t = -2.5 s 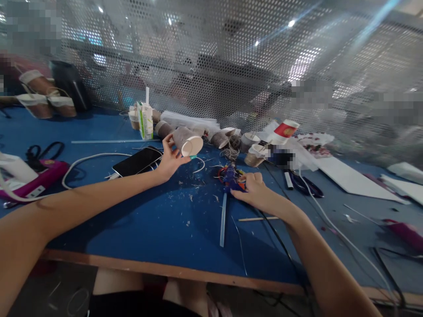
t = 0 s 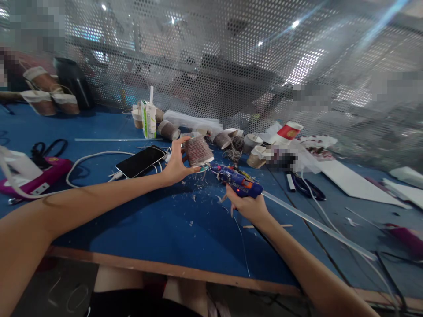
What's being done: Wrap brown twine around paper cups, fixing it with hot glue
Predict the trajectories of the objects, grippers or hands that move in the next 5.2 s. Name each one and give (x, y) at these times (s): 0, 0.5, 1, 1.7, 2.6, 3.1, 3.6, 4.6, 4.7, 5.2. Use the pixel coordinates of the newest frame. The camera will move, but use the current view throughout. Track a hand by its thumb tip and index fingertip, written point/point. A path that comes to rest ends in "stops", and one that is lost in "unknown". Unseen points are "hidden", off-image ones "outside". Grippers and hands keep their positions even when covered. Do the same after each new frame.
twine-wrapped paper cup: hidden (199, 151) (199, 151) (200, 150) (207, 165) (206, 165) (206, 165) (206, 160) stops

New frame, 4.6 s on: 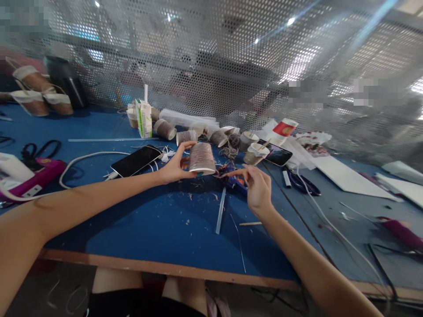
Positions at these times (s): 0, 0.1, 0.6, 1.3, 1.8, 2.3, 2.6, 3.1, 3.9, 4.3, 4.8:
twine-wrapped paper cup: (202, 158) (202, 157) (202, 157) (210, 168) (207, 159) (203, 153) (200, 153) (200, 160) (201, 161) (200, 159) (197, 149)
blue hot glue gun: (232, 180) (232, 180) (232, 180) (232, 180) (232, 180) (237, 174) (270, 166) (238, 175) (241, 172) (247, 171) (247, 177)
left hand: (199, 176)/(197, 145) (200, 176)/(196, 144) (199, 174)/(193, 144) (201, 191)/(205, 151) (202, 179)/(201, 148) (200, 171)/(192, 144) (197, 168)/(190, 142) (198, 175)/(197, 146) (199, 175)/(199, 147) (198, 174)/(198, 146) (198, 164)/(186, 139)
right hand: (246, 164)/(250, 182) (250, 164)/(252, 179) (245, 165)/(260, 163) (214, 185)/(225, 157) (235, 178)/(241, 158) (241, 180)/(241, 175) (250, 163)/(248, 172) (219, 178)/(223, 185) (219, 172)/(217, 178) (228, 167)/(224, 175) (226, 178)/(231, 188)

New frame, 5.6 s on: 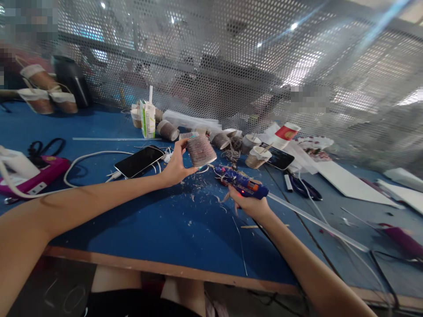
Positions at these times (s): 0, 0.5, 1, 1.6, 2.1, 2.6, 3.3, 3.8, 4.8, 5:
twine-wrapped paper cup: (201, 151) (201, 150) (201, 153) (202, 153) (202, 154) (201, 153) (201, 155) (201, 155) (204, 163) (203, 163)
blue hot glue gun: (242, 182) (246, 180) (238, 188) (246, 185) (243, 185) (256, 175) (228, 190) (233, 183) (237, 181) (242, 187)
left hand: (199, 167)/(190, 141) (199, 166)/(190, 141) (200, 168)/(191, 141) (201, 170)/(192, 143) (201, 170)/(193, 143) (200, 169)/(191, 142) (200, 170)/(192, 143) (201, 170)/(191, 143) (203, 174)/(193, 151) (204, 176)/(193, 150)
right hand: (224, 186)/(232, 194) (225, 183)/(237, 195) (227, 188)/(228, 197) (231, 185)/(230, 192) (229, 185)/(228, 191) (239, 172)/(244, 178) (228, 190)/(227, 191) (232, 186)/(234, 188) (243, 192)/(245, 177) (241, 193)/(248, 161)

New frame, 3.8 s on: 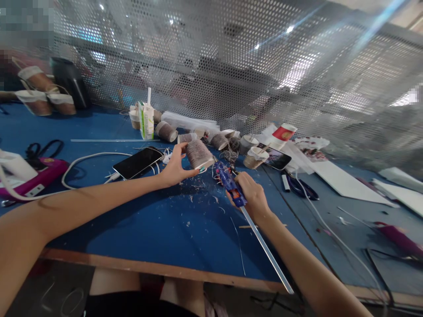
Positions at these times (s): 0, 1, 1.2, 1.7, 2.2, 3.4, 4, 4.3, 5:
twine-wrapped paper cup: (199, 156) (202, 164) (201, 164) (206, 163) stops
blue hot glue gun: (230, 183) (234, 181) (240, 189) stops
piece of brown twine: hidden hidden hidden hidden hidden (220, 142) (219, 141) (204, 145) (216, 142)
left hand: (199, 171)/(190, 144) (201, 175)/(192, 152) (203, 177)/(191, 151) (162, 149)/(161, 140) unknown
right hand: (230, 186)/(232, 188) (241, 193)/(243, 177) (239, 193)/(246, 162) (238, 171)/(249, 155) (239, 171)/(245, 158) (225, 137)/(231, 146) (225, 133)/(230, 146) (231, 130)/(232, 146) (216, 142)/(221, 150)

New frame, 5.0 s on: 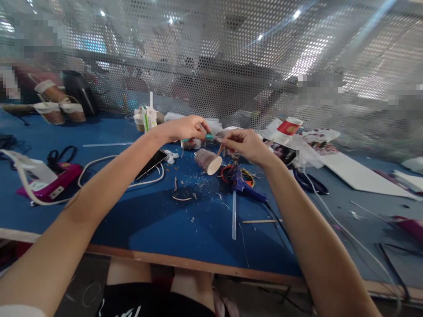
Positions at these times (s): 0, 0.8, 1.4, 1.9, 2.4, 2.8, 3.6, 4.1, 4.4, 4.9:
crumpled white tissue: (171, 157) (171, 157) (171, 157) (171, 157) (171, 157) (169, 151) (187, 140) (193, 142) (216, 157) (219, 161)
piece of brown twine: (217, 141) (211, 136) (206, 131) (223, 143) (224, 143) (224, 143) (226, 144) (259, 122) (227, 138) (239, 150)
left hand: (206, 137)/(209, 134) (200, 134)/(200, 139) (205, 125)/(209, 123) (168, 151)/(175, 139) (167, 152)/(170, 150) (163, 150)/(163, 150) (183, 136)/(185, 126) (195, 140)/(190, 125) (215, 161)/(212, 137) (216, 154)/(220, 149)
right hand: (216, 141)/(221, 148) (231, 179)/(226, 169) (201, 134)/(207, 151) (223, 143)/(221, 162) (224, 143)/(223, 161) (224, 143)/(223, 161) (224, 142)/(224, 159) (258, 124)/(261, 146) (234, 144)/(230, 161) (239, 150)/(237, 165)

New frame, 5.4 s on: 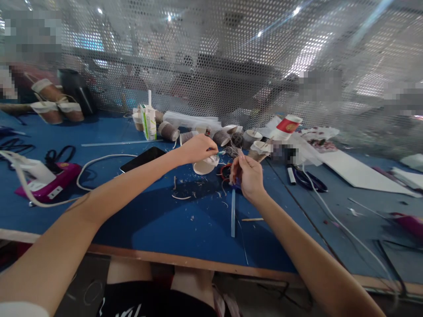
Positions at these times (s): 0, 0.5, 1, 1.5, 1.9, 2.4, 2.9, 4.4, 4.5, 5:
twine-wrapped paper cup: (203, 165) (203, 164) (202, 162) (200, 162) (200, 163) (200, 163) (202, 155) (198, 154) stops
blue hot glue gun: (236, 182) (236, 182) (236, 182) (236, 182) (236, 182) (236, 182) (236, 182) (244, 169) (252, 164) (233, 164)
crumpled white tissue: (212, 159) (211, 154) (192, 136) hidden hidden hidden (172, 142) stops
piece of brown twine: (237, 151) (238, 152) (209, 174) (208, 179) (200, 187) (203, 180) (202, 181) (211, 183) stops
left hand: (217, 150)/(216, 156) (216, 153)/(218, 156) (185, 123)/(188, 125) (193, 161)/(213, 139) (195, 157)/(211, 143) (200, 162)/(211, 142) (201, 166)/(208, 142) (195, 164)/(200, 140) (195, 164)/(201, 140) (198, 166)/(202, 141)
right hand: (238, 150)/(235, 165) (237, 152)/(233, 168) (209, 169)/(218, 184) (209, 176)/(211, 189) (201, 188)/(206, 198) (205, 181)/(212, 192) (204, 183)/(207, 187) (245, 176)/(248, 171) (246, 168)/(251, 166) (221, 172)/(227, 177)

